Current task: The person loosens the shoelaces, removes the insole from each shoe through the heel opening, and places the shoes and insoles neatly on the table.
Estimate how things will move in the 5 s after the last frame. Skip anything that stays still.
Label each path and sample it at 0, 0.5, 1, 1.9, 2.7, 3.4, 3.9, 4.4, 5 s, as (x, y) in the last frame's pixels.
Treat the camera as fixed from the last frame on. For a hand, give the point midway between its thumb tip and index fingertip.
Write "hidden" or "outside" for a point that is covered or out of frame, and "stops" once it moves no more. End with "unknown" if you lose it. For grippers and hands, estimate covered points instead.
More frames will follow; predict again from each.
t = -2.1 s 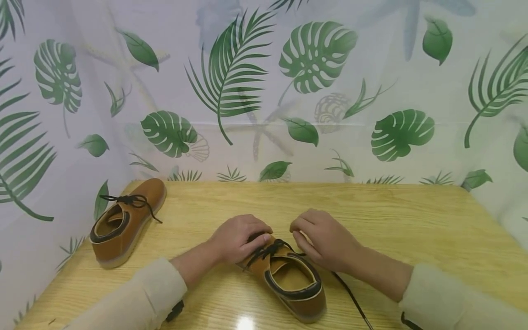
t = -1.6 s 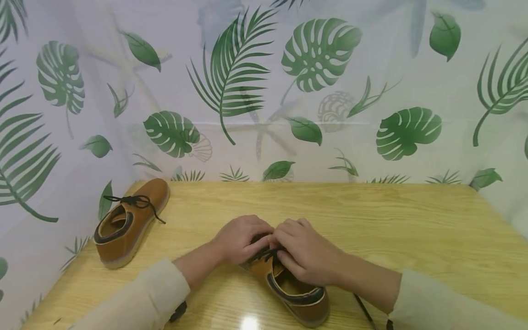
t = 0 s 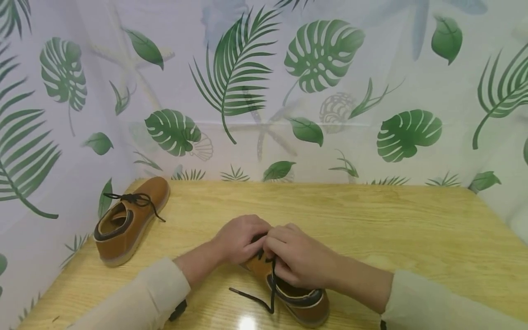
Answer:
right hand: (282, 249) (281, 242) (285, 244) (279, 242) (283, 252) (279, 243) (274, 244) (276, 260) (272, 273)

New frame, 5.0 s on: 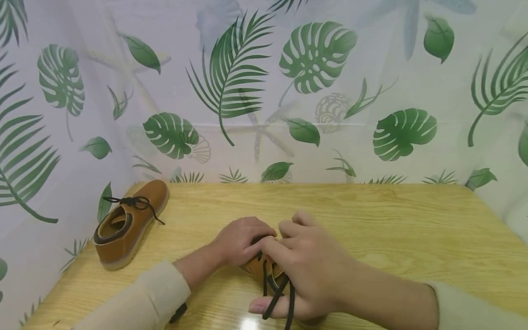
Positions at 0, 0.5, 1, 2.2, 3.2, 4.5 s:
brown leather shoe with untied black laces: (277, 277) (285, 277) (285, 279) (285, 278) (279, 262) (282, 251)
right hand: (269, 272) (291, 219) (277, 220) (303, 228) (310, 282) (303, 263)

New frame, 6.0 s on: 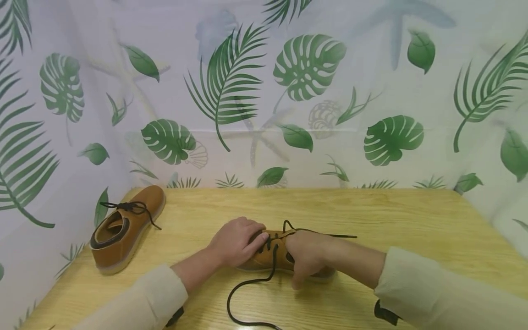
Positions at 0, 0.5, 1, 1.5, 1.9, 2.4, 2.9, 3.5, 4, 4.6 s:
tan insole: hidden hidden hidden hidden hidden hidden hidden (298, 249) (303, 250) (308, 248)
right hand: (300, 266) (304, 247) (306, 246) (303, 244) (303, 244) (302, 242) (303, 232) (315, 247) (323, 245) (335, 232)

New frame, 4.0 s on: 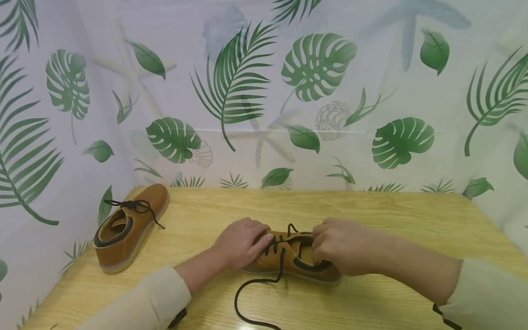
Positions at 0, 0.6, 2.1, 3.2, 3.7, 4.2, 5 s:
tan insole: (309, 253) (315, 252) (310, 253) (310, 250) (313, 250) (316, 251) (321, 250)
right hand: (330, 249) (343, 236) (330, 249) (332, 231) (335, 234) (336, 233) (344, 234)

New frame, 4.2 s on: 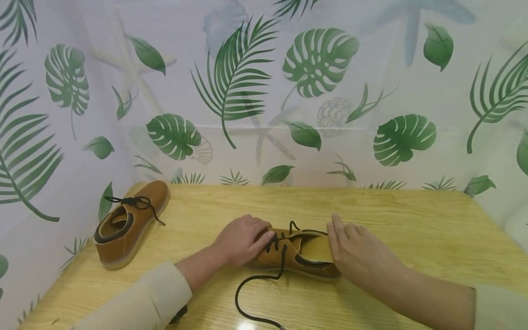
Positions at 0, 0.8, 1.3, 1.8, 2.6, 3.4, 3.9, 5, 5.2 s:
tan insole: (317, 248) (321, 248) (325, 247) (332, 246) (343, 242) (351, 236) (355, 233) (364, 228) (373, 221)
right hand: (337, 231) (344, 232) (350, 231) (357, 230) (370, 225) (390, 221) (394, 216) (409, 215) (421, 212)

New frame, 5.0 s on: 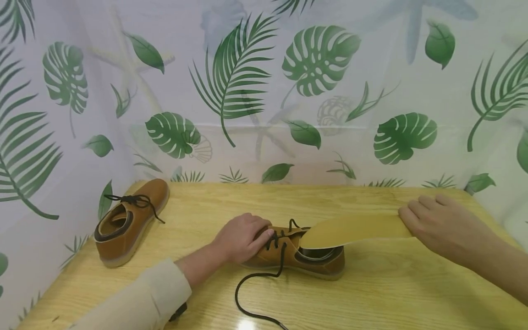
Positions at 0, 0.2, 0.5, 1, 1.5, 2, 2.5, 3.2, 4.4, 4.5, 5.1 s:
tan insole: (363, 227) (373, 221) (404, 207) (424, 211) (443, 215) (459, 218) (466, 211) stops
right hand: (408, 214) (420, 212) (445, 204) unknown

